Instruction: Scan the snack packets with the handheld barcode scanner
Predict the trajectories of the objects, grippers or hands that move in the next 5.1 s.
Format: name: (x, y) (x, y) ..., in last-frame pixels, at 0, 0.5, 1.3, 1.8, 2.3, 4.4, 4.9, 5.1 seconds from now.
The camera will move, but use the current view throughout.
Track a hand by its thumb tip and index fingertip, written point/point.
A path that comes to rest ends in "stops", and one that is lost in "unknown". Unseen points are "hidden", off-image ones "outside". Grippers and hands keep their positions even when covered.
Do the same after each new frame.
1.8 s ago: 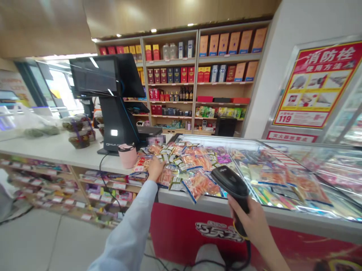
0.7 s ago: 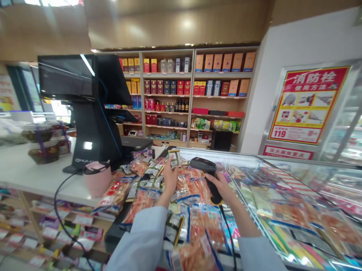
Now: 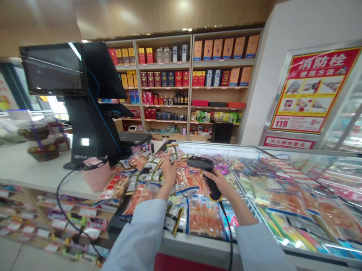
black handheld barcode scanner: (205, 169) (206, 170) (228, 165) (354, 188) outside (210, 160) (202, 166) (202, 166)
small silver snack packet with gold edges: (173, 153) (173, 153) (185, 153) (261, 172) (280, 197) (266, 201) stops
left hand: (176, 160)/(172, 150) (176, 159)/(172, 150) (180, 166)/(186, 152) (259, 186)/(263, 166) (289, 212)/(272, 188) unknown
right hand: (203, 172)/(206, 177) (205, 172)/(208, 180) (225, 165)/(224, 171) (346, 185)/(334, 190) outside/(361, 221) (207, 160)/(207, 166) (201, 166)/(202, 174) (200, 167)/(202, 174)

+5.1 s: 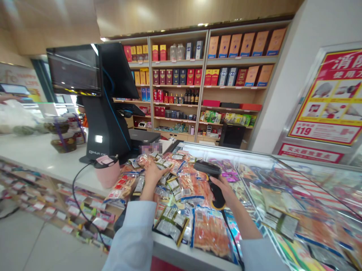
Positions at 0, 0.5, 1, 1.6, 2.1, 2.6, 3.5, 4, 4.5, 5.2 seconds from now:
black handheld barcode scanner: (212, 175) (208, 178) (208, 178) (224, 179) (333, 238) outside outside outside (299, 220) (226, 184)
small silver snack packet with gold edges: (163, 165) (170, 159) (171, 159) (171, 158) (223, 186) (277, 242) (309, 263) (304, 266) hidden hidden
left hand: (168, 167)/(153, 162) (171, 166)/(167, 151) (172, 166)/(168, 151) (173, 166)/(169, 149) (225, 196)/(220, 170) (298, 263)/(281, 225) outside/(295, 233) (300, 254)/(285, 225) (170, 173)/(163, 164) (165, 180)/(156, 170)
right hand: (210, 177)/(211, 183) (207, 181)/(209, 186) (207, 181)/(208, 187) (222, 180)/(221, 184) (336, 240)/(314, 230) outside outside outside (298, 221)/(283, 213) (227, 185)/(220, 187)

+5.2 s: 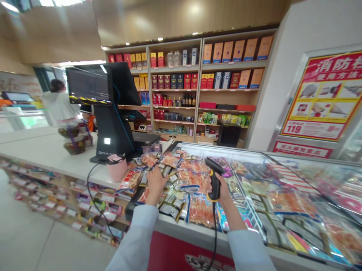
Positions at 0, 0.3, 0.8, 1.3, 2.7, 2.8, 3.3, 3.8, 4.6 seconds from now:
black handheld barcode scanner: (214, 173) (215, 174) (209, 179) (209, 180) (356, 231) (353, 238) (337, 236) (346, 237) (226, 178)
small silver snack packet with gold edges: (164, 171) (170, 162) (171, 162) (172, 162) (265, 200) (268, 212) (274, 223) (271, 227) hidden
left hand: (166, 174)/(158, 166) (173, 167)/(167, 158) (173, 166)/(168, 159) (173, 167)/(169, 158) (272, 214)/(267, 194) (275, 224)/(268, 201) (286, 235)/(270, 207) (272, 221)/(262, 198) (181, 167)/(176, 156)
right hand: (215, 173)/(210, 176) (215, 174)/(210, 176) (209, 178)/(207, 187) (209, 179)/(207, 185) (359, 230)/(340, 226) (355, 236)/(338, 234) (338, 235)/(326, 231) (347, 236)/(335, 233) (226, 177)/(221, 179)

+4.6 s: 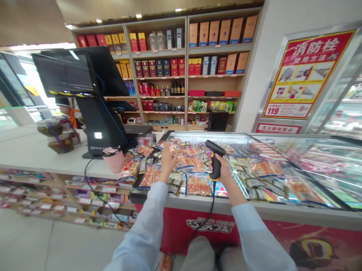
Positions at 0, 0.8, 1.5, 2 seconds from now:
black handheld barcode scanner: (215, 156) (202, 157) stops
left hand: (176, 153)/(171, 143) (175, 157)/(166, 151) (172, 149)/(164, 145) (172, 149)/(164, 145)
right hand: (215, 154)/(212, 158) (202, 155)/(200, 163) stops

